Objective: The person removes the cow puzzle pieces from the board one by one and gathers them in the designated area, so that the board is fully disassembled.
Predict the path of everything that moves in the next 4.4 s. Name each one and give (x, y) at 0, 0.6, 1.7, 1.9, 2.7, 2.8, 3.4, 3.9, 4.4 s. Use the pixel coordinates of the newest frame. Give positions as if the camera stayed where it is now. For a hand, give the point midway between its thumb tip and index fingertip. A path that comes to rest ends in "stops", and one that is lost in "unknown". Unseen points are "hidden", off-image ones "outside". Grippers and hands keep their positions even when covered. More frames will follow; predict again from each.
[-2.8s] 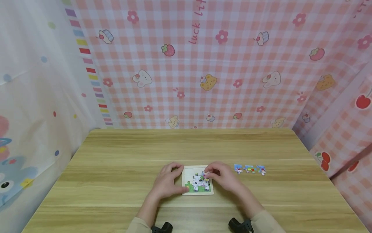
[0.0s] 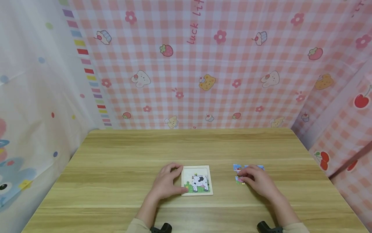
right hand: (236, 174) (232, 173) (195, 174) (194, 175) (194, 177) (195, 177) (195, 174) (195, 173) (195, 171)

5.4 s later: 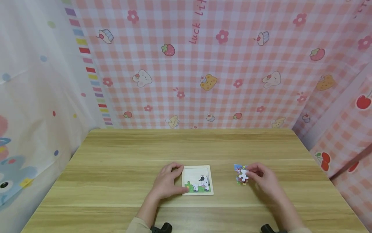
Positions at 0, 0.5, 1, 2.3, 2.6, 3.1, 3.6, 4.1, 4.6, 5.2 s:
white cow body puzzle piece: (244, 175) (255, 179) (254, 181) stops
right hand: (242, 169) (253, 172) (253, 175) (251, 175) (250, 175) (229, 177) (207, 176) (202, 177) stops

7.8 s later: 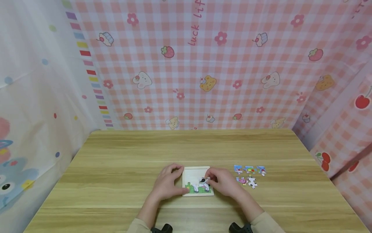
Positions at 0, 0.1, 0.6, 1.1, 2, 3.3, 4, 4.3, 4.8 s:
black-spotted cow rump puzzle piece: (204, 181) (204, 181) (205, 179) (217, 177) (258, 177) (265, 181) stops
right hand: (205, 178) (205, 178) (206, 177) (216, 174) (254, 174) (262, 176) (262, 174) (253, 171) (223, 175)

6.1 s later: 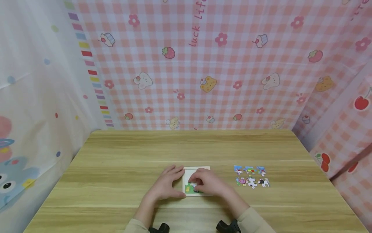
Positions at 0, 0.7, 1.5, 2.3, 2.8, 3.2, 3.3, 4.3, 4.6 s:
green grass puzzle piece: (189, 188) (189, 189) (189, 188) (190, 188) (190, 188) (196, 186) (200, 186) (245, 193) (245, 193)
right hand: (191, 183) (191, 183) (190, 181) (190, 181) (190, 181) (196, 179) (200, 179) (241, 185) (241, 185)

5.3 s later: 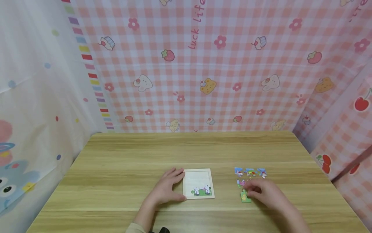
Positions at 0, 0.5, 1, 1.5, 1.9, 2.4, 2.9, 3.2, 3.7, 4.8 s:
cow front legs puzzle piece: (198, 192) (198, 192) (198, 192) (198, 192) (197, 191) (197, 191) (197, 192) (198, 190) (217, 187) (260, 195)
right hand: (241, 188) (233, 184) (204, 188) (196, 188) (195, 189) (195, 188) (195, 187) (196, 186) (213, 183) (255, 191)

